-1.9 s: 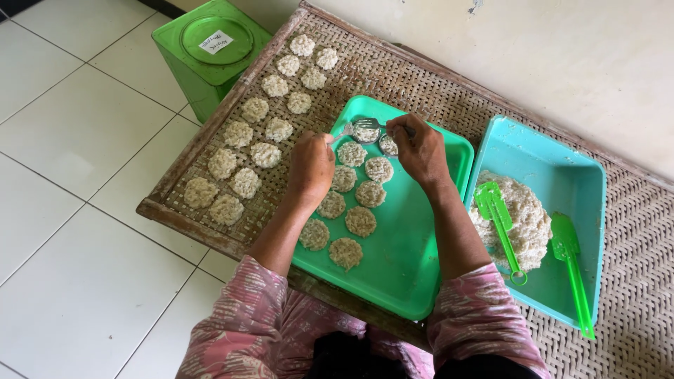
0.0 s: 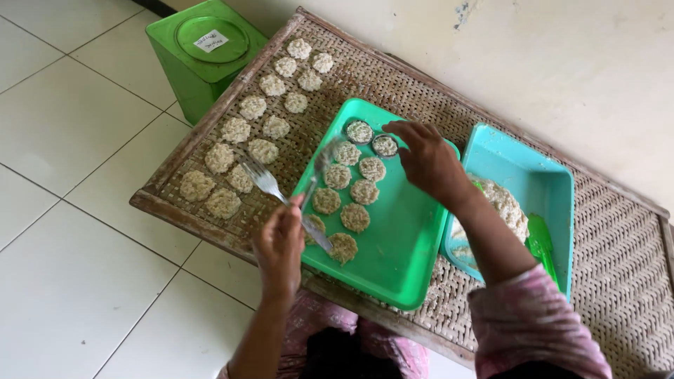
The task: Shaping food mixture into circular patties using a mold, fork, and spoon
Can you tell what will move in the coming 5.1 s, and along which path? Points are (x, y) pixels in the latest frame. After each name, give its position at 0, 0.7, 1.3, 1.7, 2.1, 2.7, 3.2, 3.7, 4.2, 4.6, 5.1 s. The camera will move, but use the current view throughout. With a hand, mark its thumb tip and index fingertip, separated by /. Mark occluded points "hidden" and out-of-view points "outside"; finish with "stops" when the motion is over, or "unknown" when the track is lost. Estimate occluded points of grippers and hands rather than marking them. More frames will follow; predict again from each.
shiny silver fork: (284, 201) (292, 219) (291, 220) (292, 221) (300, 215) (316, 215) (316, 216) (316, 216) (315, 213) stops
darker metal fork: (313, 181) (323, 208) (321, 208) (321, 209) (336, 202) (346, 203) (348, 203) (345, 205) (345, 202) (343, 203) (346, 198)
metal ring mold: (359, 132) (358, 133) (353, 127) (357, 121) (384, 216) (374, 266) stops
metal ring mold: (385, 145) (385, 145) (385, 145) (385, 145) (385, 145) (385, 145) (385, 145) (385, 145) (381, 148) (382, 138) (398, 185)
left hand: (294, 208)/(301, 200) (306, 232)/(312, 219) (305, 233)/(310, 221) (304, 234)/(310, 223) (316, 230)/(319, 216) (329, 226)/(333, 214) (326, 229)/(331, 216) (327, 229)/(333, 217) (327, 226)/(333, 216) (326, 223)/(332, 212) (322, 221)/(328, 210)
right hand: (401, 150)/(384, 132) (363, 152)/(353, 123) (362, 137)/(358, 126) (362, 133)/(364, 131) (396, 229)/(399, 226) (388, 273)/(389, 275) (382, 269)/(388, 270) (396, 162)/(394, 139) (385, 162)/(374, 130) (389, 146)/(388, 135) (407, 196)/(410, 197)

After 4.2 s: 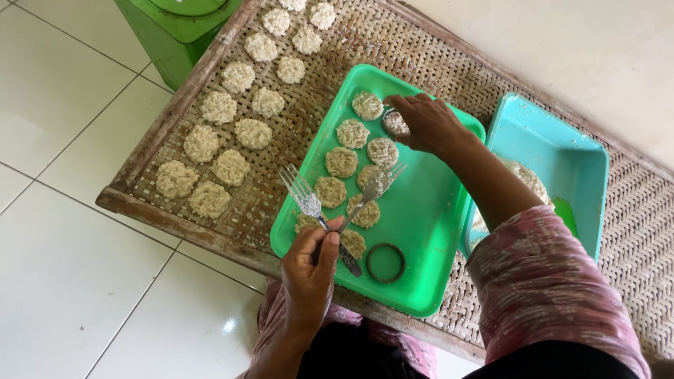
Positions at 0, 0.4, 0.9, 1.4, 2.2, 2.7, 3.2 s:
shiny silver fork: (321, 220) (320, 217) (320, 216) (325, 223) (369, 239) (367, 237) (364, 237)
darker metal fork: (357, 207) (355, 208) (359, 202) (363, 208) (408, 231) (406, 227) (402, 228)
metal ring mold: (396, 122) (398, 111) (420, 180) (402, 229) (414, 232) stops
green plastic spatula: (514, 221) (514, 221) (514, 221) (514, 221) (512, 216) (511, 213) (541, 228)
left hand: (336, 238)/(342, 223) (335, 235)/(342, 219) (329, 232)/(337, 216) (335, 237)/(341, 223) (381, 259)/(387, 243) (379, 256)/(385, 240) (376, 257)/(382, 240)
right hand: (399, 139)/(388, 100) (406, 121)/(405, 107) (431, 193)/(433, 194) (407, 244)/(416, 241) (519, 251)/(527, 240) (508, 240)/(518, 228) (570, 246)/(563, 236)

